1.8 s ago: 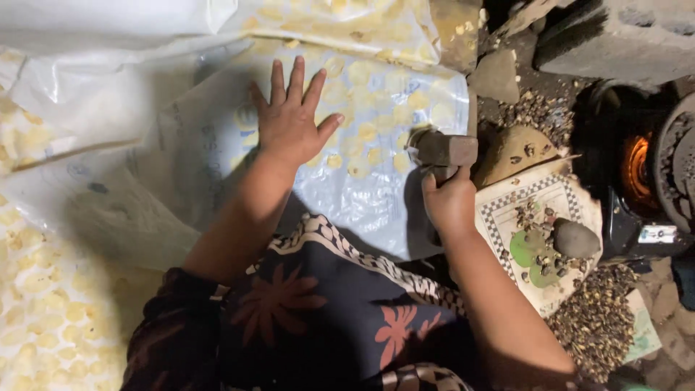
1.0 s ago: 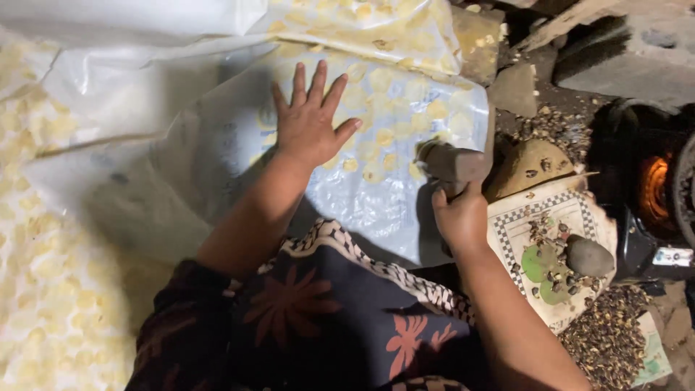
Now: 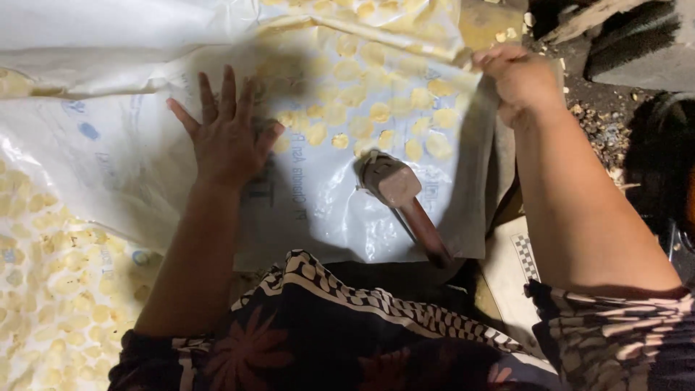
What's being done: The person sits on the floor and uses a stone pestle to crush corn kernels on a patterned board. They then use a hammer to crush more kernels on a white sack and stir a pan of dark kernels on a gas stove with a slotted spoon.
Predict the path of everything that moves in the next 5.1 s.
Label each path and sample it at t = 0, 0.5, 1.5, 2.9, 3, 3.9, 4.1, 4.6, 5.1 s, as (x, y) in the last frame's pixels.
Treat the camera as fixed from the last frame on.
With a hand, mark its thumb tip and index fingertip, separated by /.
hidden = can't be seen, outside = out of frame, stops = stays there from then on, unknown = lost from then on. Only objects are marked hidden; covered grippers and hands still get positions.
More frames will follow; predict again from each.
white plastic sack with blue lettering: (299, 152) (304, 151) (368, 145) stops
left hand: (280, 126)/(251, 76) (255, 101)/(245, 69) (191, 211)/(182, 151) (490, 379)/(514, 318) (486, 379)/(514, 318) (462, 365)/(492, 306) (459, 366)/(489, 307) (456, 361)/(488, 304) (455, 363)/(489, 306)
right hand: (483, 59)/(485, 61) (473, 62)/(483, 50) outside outside outside outside outside outside outside

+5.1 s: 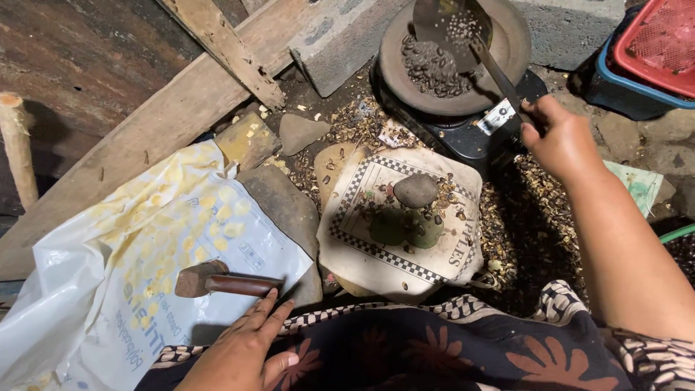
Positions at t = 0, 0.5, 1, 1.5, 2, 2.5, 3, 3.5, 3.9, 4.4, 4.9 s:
slotted spoon with wooden handle: (474, 43) (487, 49) (478, 53) (472, 65) (472, 65) (472, 65) (473, 65) (496, 46) (497, 47) (479, 59) (463, 75)
left hand: (292, 359)/(291, 302) (293, 360)/(289, 304) (292, 364)/(290, 305) (290, 369)/(289, 308) (280, 364)/(277, 307) (286, 365)/(282, 307) stops
right hand: (525, 128)/(528, 114) (529, 115)/(526, 107) (514, 116)/(518, 106) (523, 175)/(516, 177) (490, 221)/(494, 216) (496, 202)/(496, 212) (519, 106)/(515, 116) (518, 130)/(520, 102) (516, 141)/(521, 112) (510, 141)/(507, 117) (504, 137)/(506, 122)

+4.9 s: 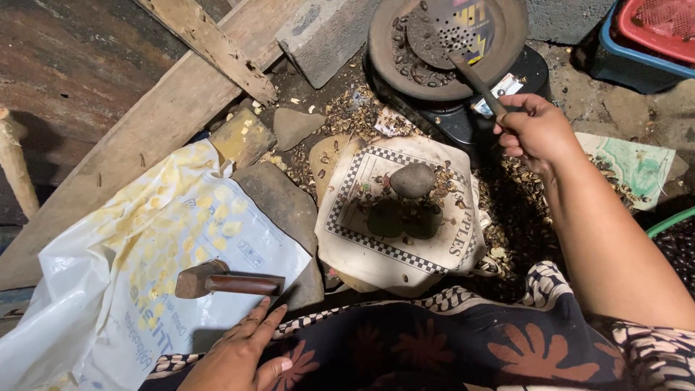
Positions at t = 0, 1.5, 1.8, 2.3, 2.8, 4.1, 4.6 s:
round grey stone pestle: (413, 179) (413, 179) (413, 179) (410, 183) (449, 162) hidden hidden
left hand: (287, 361)/(281, 305) (289, 365)/(283, 308) (291, 365)/(287, 308) (334, 239)/(330, 225) (336, 213)/(325, 202) (364, 235)/(372, 239) (378, 243)/(374, 242)
right hand: (501, 119)/(502, 103) (502, 130)/(505, 116) (503, 125)/(506, 110) (407, 193)/(400, 171) (432, 185)/(440, 138) (470, 139)/(468, 134) (510, 106)/(498, 92)

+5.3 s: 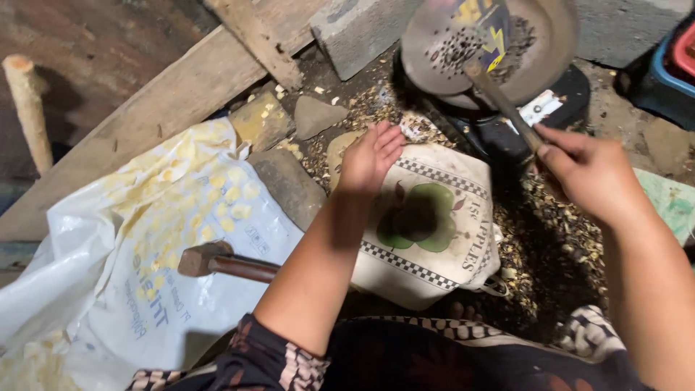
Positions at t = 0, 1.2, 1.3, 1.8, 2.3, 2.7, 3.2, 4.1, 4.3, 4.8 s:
slotted spoon with wooden handle: (471, 65) (480, 89) stops
round grey stone pestle: hidden (442, 201) (461, 196) (433, 205) (447, 197) (426, 193) (422, 198) (414, 191) (402, 183) (409, 185)
left hand: (370, 126)/(388, 124) (381, 200)/(385, 201) (406, 209)/(407, 207) (414, 208)/(412, 201) (420, 207)/(416, 198) (403, 209)/(398, 200) (398, 213)/(388, 204) (398, 199)/(398, 193) (396, 202)/(392, 194) (398, 206)/(388, 195)
right hand: (543, 149)/(536, 129) (438, 217)/(437, 185) (454, 210)/(460, 182) (429, 222)/(429, 191) (438, 208)/(451, 188) (424, 210)/(426, 180) (416, 211)/(424, 186) (412, 207)/(414, 181) (400, 198)/(402, 171) (407, 202)/(411, 178)

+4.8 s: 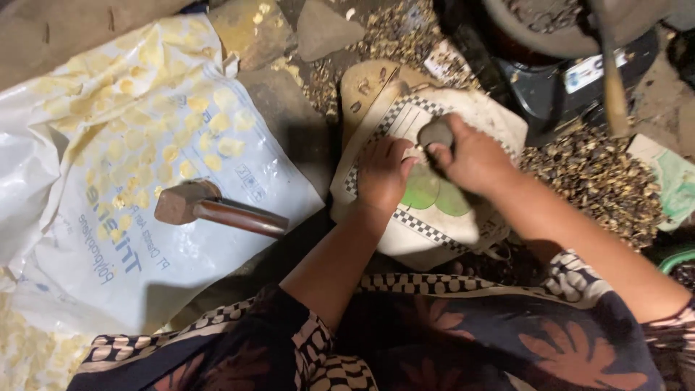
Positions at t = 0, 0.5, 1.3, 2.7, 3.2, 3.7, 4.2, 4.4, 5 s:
round grey stone pestle: (437, 137) (452, 147) (477, 164) stops
left hand: (418, 160)/(410, 146) (418, 156)/(409, 148) (425, 138)/(432, 136) (425, 183)/(420, 180) (415, 179)/(416, 179) stops
right hand: (435, 157)/(441, 129) (462, 181)/(468, 143) (417, 166)/(422, 156) (422, 66)/(432, 67) (431, 82)/(433, 80) (434, 77)/(431, 78) (433, 86)/(431, 83) (437, 83)/(432, 83) (435, 94)/(447, 81)

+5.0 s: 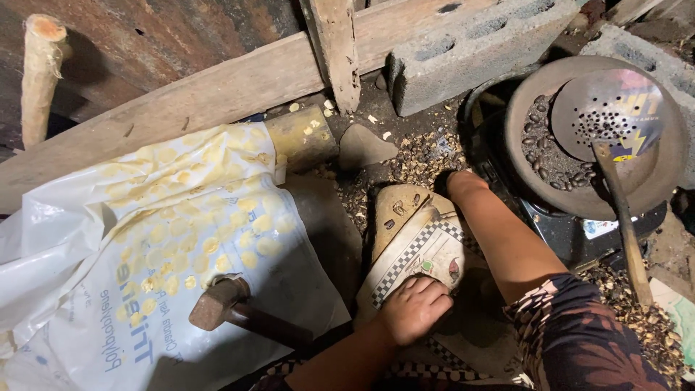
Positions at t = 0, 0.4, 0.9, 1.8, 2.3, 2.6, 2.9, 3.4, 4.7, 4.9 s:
metal hammer with brown handle: (240, 312) (240, 312) (240, 312) (240, 312) (231, 288) (261, 312) (173, 294) (177, 297) (166, 300) (165, 305)
left hand: (446, 303)/(445, 305) (445, 301)/(445, 303) (434, 303)/(431, 297) (290, 346)/(278, 342) (182, 298)/(180, 291) (200, 302)/(195, 296) (203, 306)/(191, 302) (176, 320)/(155, 317) (155, 332)/(149, 331) (164, 326)/(153, 323)
right hand: (455, 202)/(466, 192) (457, 191)/(458, 188) (463, 215)/(463, 205) (417, 340)/(427, 319) (233, 311)/(252, 290) (256, 332)/(284, 313) (179, 319)/(193, 346) (171, 320)/(204, 303) (171, 321)/(193, 299) (167, 327)/(189, 300)

